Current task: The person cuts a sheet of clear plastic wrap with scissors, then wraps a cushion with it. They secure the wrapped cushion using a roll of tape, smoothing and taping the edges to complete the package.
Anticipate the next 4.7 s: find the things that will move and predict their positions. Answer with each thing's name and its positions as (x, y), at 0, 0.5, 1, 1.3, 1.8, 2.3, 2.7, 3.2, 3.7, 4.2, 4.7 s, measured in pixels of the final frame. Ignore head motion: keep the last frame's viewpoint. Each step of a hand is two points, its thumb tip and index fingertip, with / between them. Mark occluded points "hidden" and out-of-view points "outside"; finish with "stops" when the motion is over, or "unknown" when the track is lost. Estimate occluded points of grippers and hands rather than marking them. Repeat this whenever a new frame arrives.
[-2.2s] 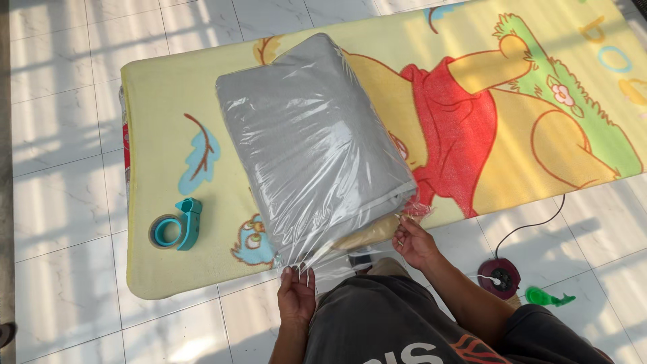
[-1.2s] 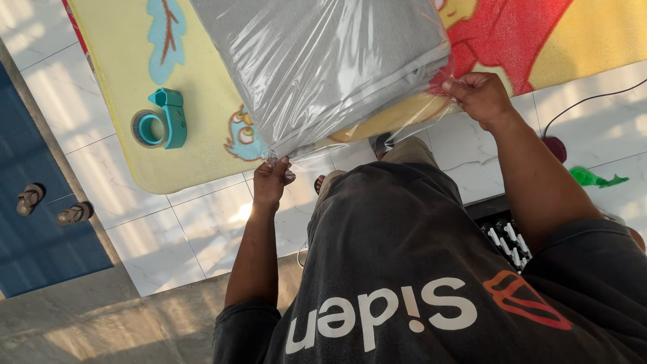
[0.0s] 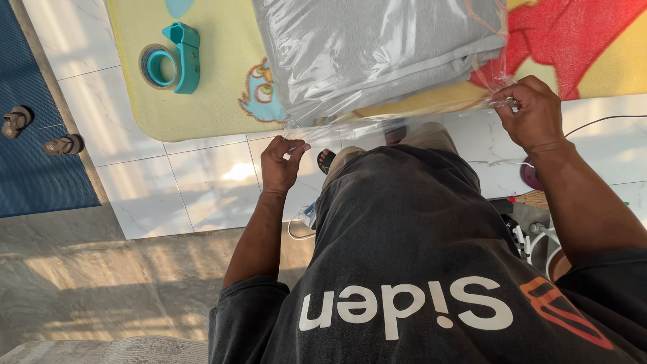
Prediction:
grey cushion in clear plastic wrap: (376, 30) (377, 29) (375, 9) (380, 16) (382, 19) (384, 18) (377, 8) (379, 24) (379, 26) outside outside
left hand: (305, 146)/(303, 142) (303, 129)/(302, 137) (298, 132)/(294, 129) (305, 136)/(303, 126) (300, 132)/(296, 129) (293, 120)/(297, 125) (298, 124)/(302, 122) (293, 127)/(298, 124) (292, 123)/(292, 131) (281, 122)/(287, 126) (290, 122)/(293, 112)
right hand: (494, 105)/(499, 98) (496, 81)/(498, 89) (493, 86)/(498, 84) (499, 91)/(493, 84) (489, 82)/(491, 80) (492, 71)/(492, 77) (486, 69)/(483, 72) (480, 88)/(483, 76) (488, 76)/(488, 78) (467, 94)/(467, 104) (480, 97)/(477, 90)

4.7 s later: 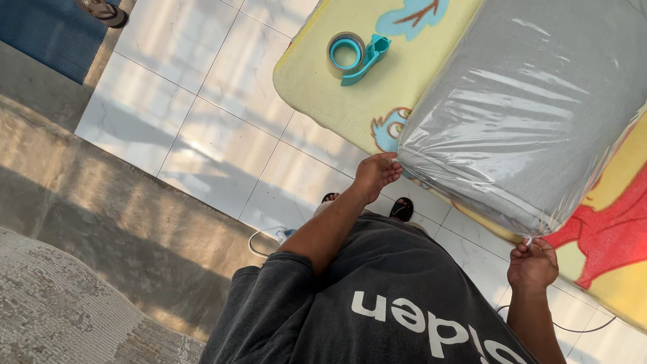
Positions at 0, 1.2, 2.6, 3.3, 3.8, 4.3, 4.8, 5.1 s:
grey cushion in clear plastic wrap: (531, 106) (477, 137) (512, 111) stops
teal tape dispenser with tape roll: (357, 57) (357, 57) (357, 57) (359, 50) (353, 59) (380, 49) (360, 45) (366, 52)
strip of clear tape: hidden hidden hidden hidden hidden hidden (415, 9) (432, 13)
left hand: (393, 163)/(397, 157) (368, 144)/(367, 151) (375, 145)/(375, 154) (384, 79)/(363, 57) (371, 75)/(359, 49) (399, 72)/(384, 25) (379, 66)/(368, 7) (381, 73)/(381, 17)
right hand: (536, 244)/(539, 238) (507, 238)/(506, 247) (511, 245)/(507, 249) (575, 123)/(577, 132) (390, 56)/(379, 43) (401, 50)/(399, 49) (435, 7)/(438, 10) (451, 14)/(455, 19)

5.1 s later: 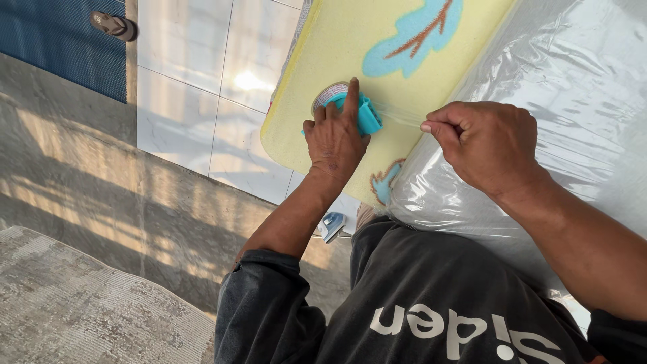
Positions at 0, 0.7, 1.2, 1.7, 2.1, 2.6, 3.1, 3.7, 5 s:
grey cushion in clear plastic wrap: (561, 136) (561, 136) (561, 136) (561, 136) (561, 136) (561, 136) (561, 136) (546, 136) (517, 159)
teal tape dispenser with tape roll: (347, 109) (354, 88) (325, 111) stops
strip of clear tape: (399, 117) (399, 127) (413, 177) (372, 210) (380, 210) (390, 203) (398, 190) (405, 176) hidden
left hand: (365, 137)/(355, 76) (376, 90)/(335, 72) (356, 127)/(351, 113) (369, 220)/(372, 217) (381, 224)/(381, 219) (395, 213)/(396, 213) (403, 207)/(403, 205) (409, 196)/(399, 179) (434, 189)/(411, 177)
right hand: (423, 119)/(431, 120) (419, 139)/(423, 143) (429, 165)/(435, 161) (364, 192)/(369, 188) (368, 192)/(370, 190) (377, 191)/(381, 179) (389, 176)/(384, 154) (408, 160)/(405, 131) (400, 181)/(404, 142)

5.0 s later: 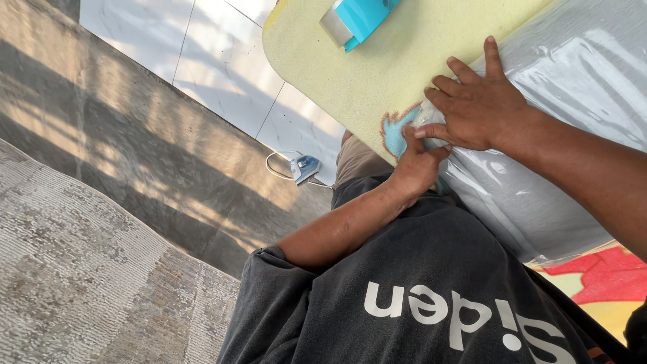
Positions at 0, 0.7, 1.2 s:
grey cushion in clear plastic wrap: (561, 126) (541, 117) (541, 117)
teal tape dispenser with tape roll: (359, 17) (367, 19) (351, 53)
left hand: (451, 145)/(423, 129) (358, 50)/outside (349, 107)/(344, 40)
right hand: (418, 129)/(430, 87) (380, 31)/(411, 4) (403, 80)/(430, 23)

